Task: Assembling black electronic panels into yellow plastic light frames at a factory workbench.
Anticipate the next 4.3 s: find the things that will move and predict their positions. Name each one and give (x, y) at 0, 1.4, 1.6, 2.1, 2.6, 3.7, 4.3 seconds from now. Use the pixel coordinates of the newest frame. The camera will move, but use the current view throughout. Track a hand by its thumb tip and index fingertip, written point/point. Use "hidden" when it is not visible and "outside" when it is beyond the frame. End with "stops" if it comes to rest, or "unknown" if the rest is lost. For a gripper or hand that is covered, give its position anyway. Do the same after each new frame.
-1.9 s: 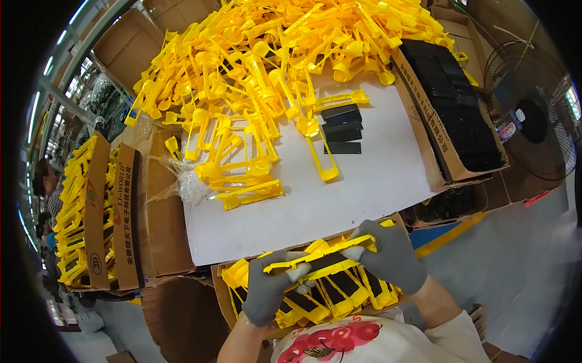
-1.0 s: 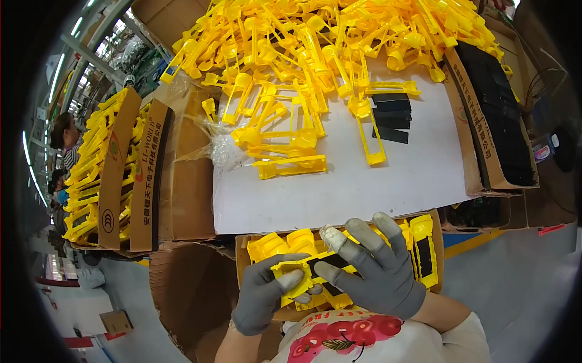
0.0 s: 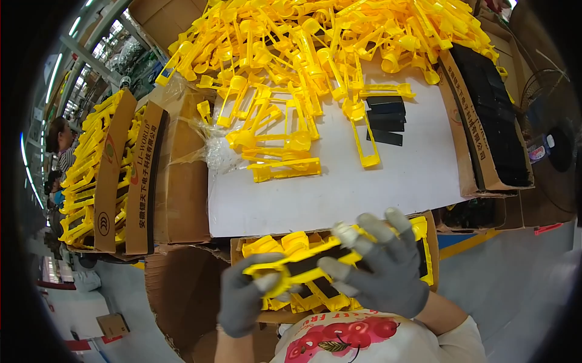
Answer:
yellow plastic frame: (285, 170) (272, 189) (285, 193) (340, 231) (343, 237) (259, 283) (258, 283)
black panel: (385, 138) (370, 137) (397, 129) (353, 240) (358, 239) (260, 293) (259, 288)
left hand: (265, 277)/(270, 257) (247, 196)/(248, 192) (253, 208)/(256, 197) (310, 250)/(316, 237) (326, 258)/(328, 242) (252, 274)/(239, 247) (228, 260)/(215, 238)
right hand: (339, 272)/(332, 261) (374, 143)/(376, 132) (395, 137)/(398, 132) (366, 240)/(363, 228) (363, 242)/(381, 221) (380, 217)/(384, 196) (371, 106)/(379, 92)

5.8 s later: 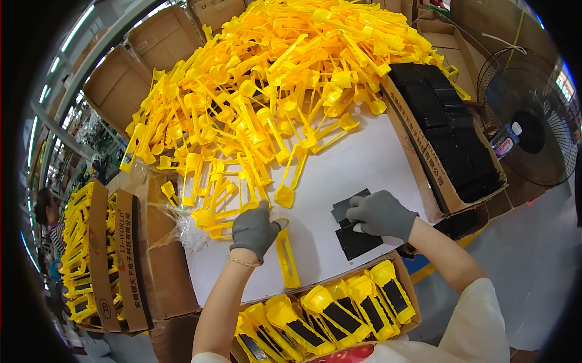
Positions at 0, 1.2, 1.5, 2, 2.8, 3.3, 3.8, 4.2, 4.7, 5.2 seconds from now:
yellow plastic frame: (286, 254) (272, 261) (259, 271) (307, 299) (286, 323) (244, 349) (241, 344) (241, 344) hidden hidden
yellow plastic frame: (223, 218) (223, 218) (223, 218) (223, 218) (223, 218) (223, 218) (217, 214) (220, 213) (287, 285) (312, 294)
black panel: hidden (393, 222) (365, 258) (314, 304) (294, 329) (247, 355) (244, 348) (244, 348) hidden hidden
black panel: hidden hidden hidden hidden hidden hidden (356, 249) (354, 247) (347, 293) (321, 302)
left hand: (284, 225)/(263, 202) (272, 242)/(283, 225) (237, 279)/(241, 268) (283, 316)/(287, 303) (268, 332)/(264, 320) (233, 347)/(225, 329) (239, 221)/(245, 185) (199, 223)/(197, 212) (267, 305)/(269, 288) (290, 312)/(292, 297)
right hand: (356, 229)/(354, 218) (403, 228)/(401, 224) (383, 263)/(379, 256) (329, 302)/(334, 295) (312, 321)/(318, 307) (332, 306)/(328, 277) (367, 231)/(369, 219) (361, 253)/(355, 238) (356, 288)/(360, 266) (330, 300)/(330, 287)

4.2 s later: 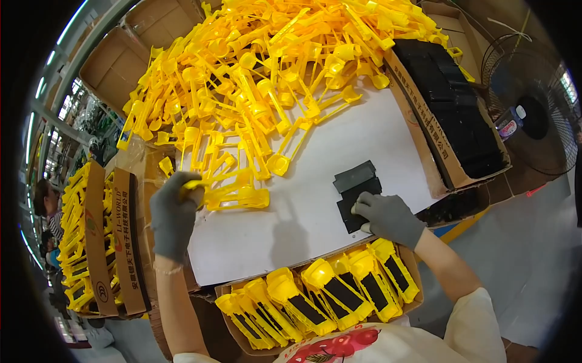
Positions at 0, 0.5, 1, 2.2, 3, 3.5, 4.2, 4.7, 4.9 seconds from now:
yellow plastic frame: (218, 182) (287, 262) (313, 270) (246, 328) (234, 319) (234, 319) hidden hidden hidden
yellow plastic frame: (238, 200) (238, 200) (238, 200) (238, 200) (240, 216) (226, 229) (285, 266) (304, 268) (305, 282)
black panel: (356, 221) (353, 264) (324, 275) (253, 334) (237, 323) (237, 323) hidden hidden hidden
black panel: hidden hidden hidden hidden hidden (349, 210) (312, 275) (311, 274) (310, 288)
left hand: (196, 194)/(195, 183) (267, 280)/(268, 262) (291, 287)/(293, 271) (243, 323)/(236, 309) (250, 232)/(250, 225) (205, 249)/(202, 226) (262, 288)/(266, 273) (293, 289)/(292, 272) (286, 294)/(288, 279)
right hand: (363, 227)/(357, 212) (361, 260)/(365, 237) (333, 274)/(333, 261) (327, 282)/(327, 250) (379, 203)/(381, 193) (353, 220)/(356, 208) (322, 275)/(320, 264) (322, 275)/(337, 257) (331, 273)/(347, 236)

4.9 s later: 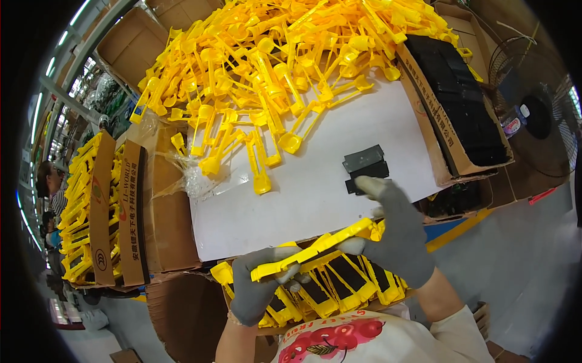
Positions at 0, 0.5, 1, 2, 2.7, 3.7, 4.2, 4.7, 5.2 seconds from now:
yellow plastic frame: (314, 250) (309, 266) hidden hidden hidden hidden hidden hidden hidden
yellow plastic frame: (257, 163) (257, 163) (255, 161) (287, 224) (327, 240) (323, 244) (284, 273) (302, 297) (303, 285)
black panel: (318, 257) (317, 272) hidden hidden hidden hidden hidden hidden hidden
black panel: hidden hidden (373, 181) (367, 205) (344, 242) (331, 251) (304, 273) (313, 297) (303, 296)
left hand: (293, 263)/(296, 248) (318, 275)/(311, 238) (263, 183)/(244, 178) (267, 246)/(266, 228) (305, 262)/(309, 244) (310, 263)/(313, 247) (270, 286)/(268, 270) (288, 308)/(287, 297) (287, 303)/(283, 299)
right hand: (341, 241)/(358, 206) (370, 294)/(377, 262) (381, 192)/(386, 180) (371, 209)/(368, 176) (349, 234)/(364, 219) (341, 242)/(351, 233) (322, 275)/(321, 236) (329, 301)/(338, 294) (334, 283)/(332, 273)

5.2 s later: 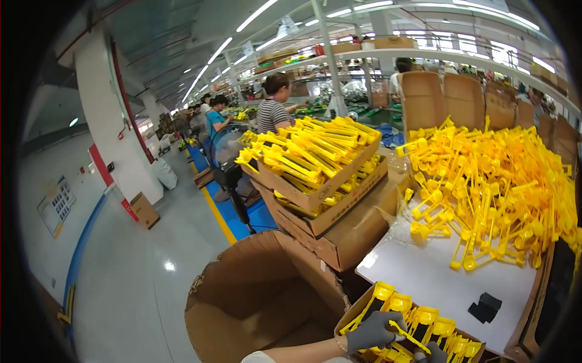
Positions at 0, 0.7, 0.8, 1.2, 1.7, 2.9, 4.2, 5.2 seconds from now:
yellow plastic frame: (409, 338) (400, 322) (395, 335) hidden hidden hidden hidden hidden
cardboard tray of assembled frames: (411, 334) (411, 334) (411, 334) (412, 341) (410, 343) (424, 353) outside (406, 349)
empty cardboard tray: hidden hidden hidden (292, 336) (292, 336) (299, 336) (298, 351) (334, 276)
left hand: (404, 335)/(403, 332) (399, 323)/(414, 297) (400, 322)/(418, 294) (354, 340)/(347, 339) (357, 352)/(353, 339) (307, 325)/(310, 326) (333, 354)/(337, 348) (277, 310)/(283, 309)
right hand: (419, 353)/(424, 347) outside/(408, 360) (421, 362)/(425, 355) (487, 361)/(478, 356) (488, 354)/(476, 350) (494, 358)/(479, 355) (503, 351)/(488, 357) (485, 357)/(470, 356)

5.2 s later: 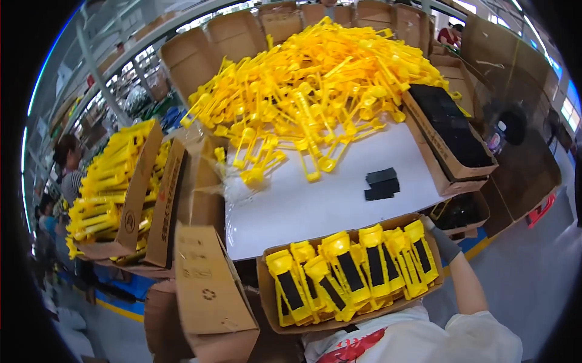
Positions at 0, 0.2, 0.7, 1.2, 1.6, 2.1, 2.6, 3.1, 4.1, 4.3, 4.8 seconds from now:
cardboard tray of assembled frames: (350, 272) (347, 274) (353, 272) (349, 274) (346, 278) (340, 291) (282, 335) outside (249, 326) (258, 324) (262, 322)
empty cardboard tray: (214, 290) (238, 232) (313, 163) (305, 180) stops
left hand: outside (224, 314)/(227, 306) (352, 146)/(362, 142) (331, 223)/(331, 219) (338, 236)/(330, 244) (320, 261)/(323, 261) (239, 330)/(254, 327) outside (242, 340)/(245, 331) (254, 338)/(256, 331) (261, 336)/(266, 332)
right hand: (428, 217)/(412, 227) (427, 224)/(408, 230) (442, 247)/(421, 244) (430, 278)/(420, 265) (433, 285)/(421, 268) (424, 274)/(412, 262) (351, 298)/(338, 286) (204, 299)/(208, 293) (260, 269)/(241, 241) (260, 273)/(241, 242) (267, 274)/(249, 241)

